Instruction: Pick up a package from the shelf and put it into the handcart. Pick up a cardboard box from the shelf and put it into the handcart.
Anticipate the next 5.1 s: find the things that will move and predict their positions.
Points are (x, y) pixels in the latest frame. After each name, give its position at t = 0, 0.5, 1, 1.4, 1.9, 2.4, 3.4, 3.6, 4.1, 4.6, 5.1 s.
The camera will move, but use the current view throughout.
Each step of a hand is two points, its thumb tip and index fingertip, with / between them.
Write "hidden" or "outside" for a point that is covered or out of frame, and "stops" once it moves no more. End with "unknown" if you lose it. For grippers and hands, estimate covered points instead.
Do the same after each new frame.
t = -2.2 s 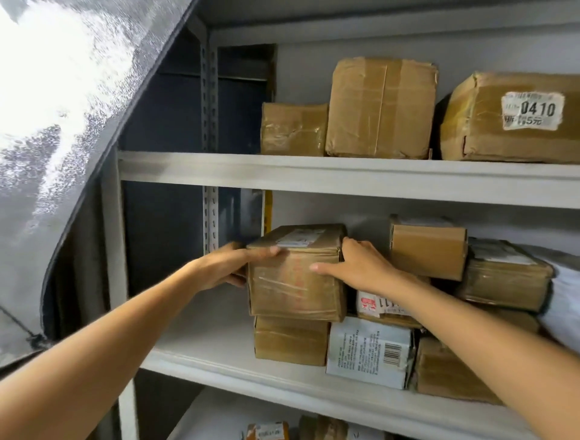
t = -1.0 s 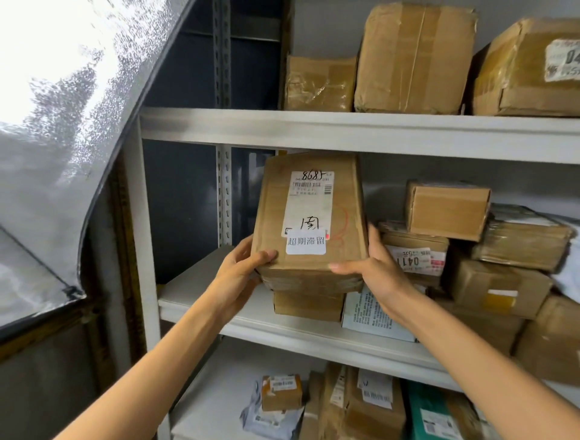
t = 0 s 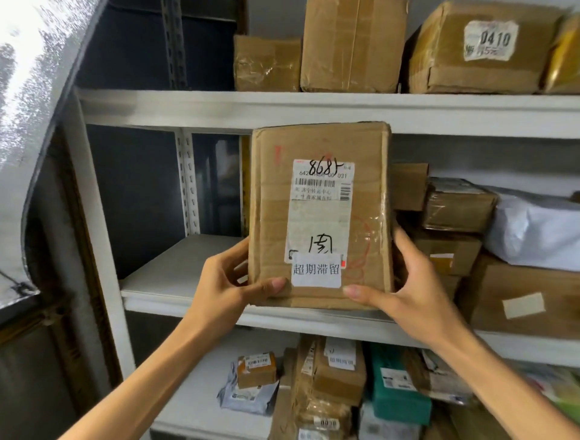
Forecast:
large cardboard box marked 8685: (321, 216) outside hidden hidden hidden hidden hidden hidden hidden hidden hidden
left hand: (283, 288)/(279, 243) (533, 381)/(517, 313) unknown
right hand: (345, 291)/(362, 221) outside unknown

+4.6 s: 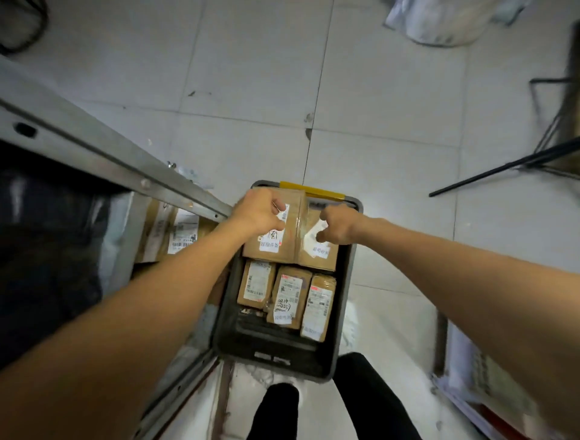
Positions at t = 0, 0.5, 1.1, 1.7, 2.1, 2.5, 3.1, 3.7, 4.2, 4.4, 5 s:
left hand: (283, 227)/(283, 210) (325, 306)/(286, 226) unknown
right hand: (316, 234)/(321, 228) (488, 310)/(467, 149) unknown

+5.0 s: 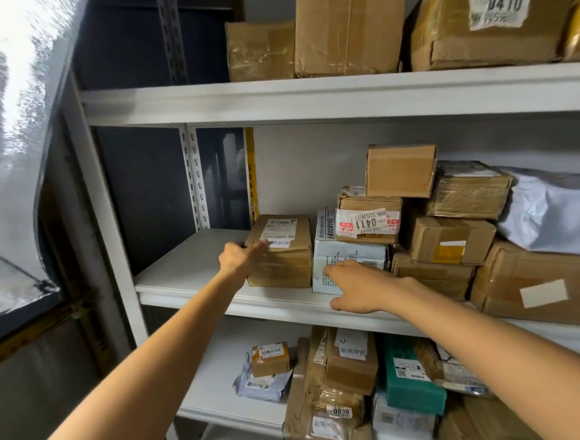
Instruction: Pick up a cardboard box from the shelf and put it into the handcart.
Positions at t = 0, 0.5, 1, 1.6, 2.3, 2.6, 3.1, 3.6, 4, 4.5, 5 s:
medium cardboard box with barcode label: (280, 250) (276, 245) (275, 242) (273, 242) (270, 245) (268, 245) (319, 224) (509, 242) outside hidden hidden
left hand: (270, 238)/(255, 250) (265, 256)/(249, 251) (266, 266)/(249, 253) (263, 283)/(243, 258) (254, 291)/(246, 248) (252, 292)/(237, 248) (299, 284)/(277, 228) (477, 309)/(446, 238) outside unknown
right hand: (331, 300)/(326, 277) (306, 267)/(312, 250) (291, 272)/(304, 261) (291, 278)/(304, 250) (283, 293)/(300, 242) (286, 295)/(303, 239) (340, 287)/(363, 225) (531, 335)/outside unknown

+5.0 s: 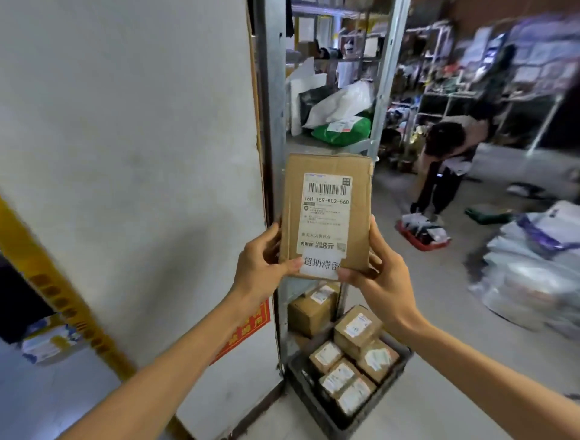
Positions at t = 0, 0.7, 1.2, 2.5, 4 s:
medium cardboard box with barcode label: (326, 216) (425, 269) (411, 305) (388, 351) (410, 277)
left hand: (301, 260)/(289, 214) (395, 287)/(394, 258) (387, 305)/(388, 289) (381, 345)/(380, 334) (402, 221)/(401, 213)
right hand: (338, 276)/(367, 214) (419, 300)/(453, 275) (405, 316)/(422, 301) (391, 349)/(401, 346) (432, 231)/(438, 224)

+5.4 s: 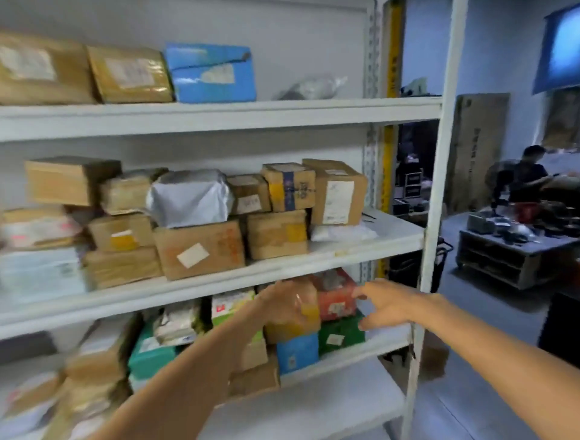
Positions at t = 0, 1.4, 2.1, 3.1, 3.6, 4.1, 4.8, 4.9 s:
small cardboard box with white label: (71, 181) (71, 181) (64, 183) (26, 175) (27, 184) (21, 195) (168, 170) (205, 171)
left hand: (306, 322)/(305, 305) (7, 246)/(8, 227) (44, 173)/(35, 172) outside outside outside (146, 214)/(126, 171) (180, 215)/(165, 172)
right hand: (356, 328)/(350, 305) (86, 238)/(87, 216) (71, 182)/(99, 181) (26, 176)/(55, 157) (31, 203)/(52, 173) (31, 226)/(43, 189) (164, 207)/(167, 163) (196, 209)/(201, 163)

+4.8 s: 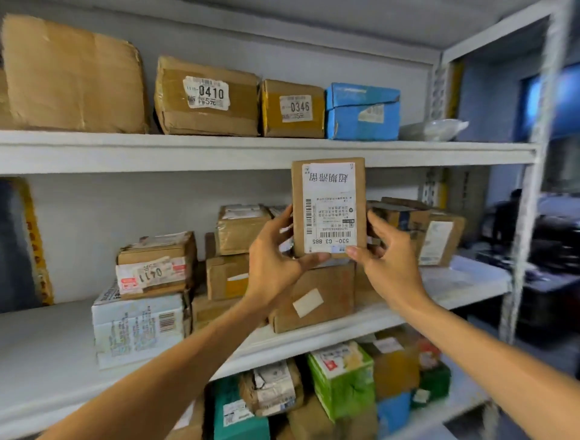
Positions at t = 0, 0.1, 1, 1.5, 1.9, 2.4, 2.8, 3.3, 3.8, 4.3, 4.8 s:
small cardboard box with white label: (329, 208) (373, 210) hidden hidden hidden hidden hidden hidden hidden hidden hidden
left hand: (328, 256)/(295, 208) (371, 259)/(337, 209) unknown
right hand: (346, 249)/(356, 202) (389, 252)/(404, 202) unknown

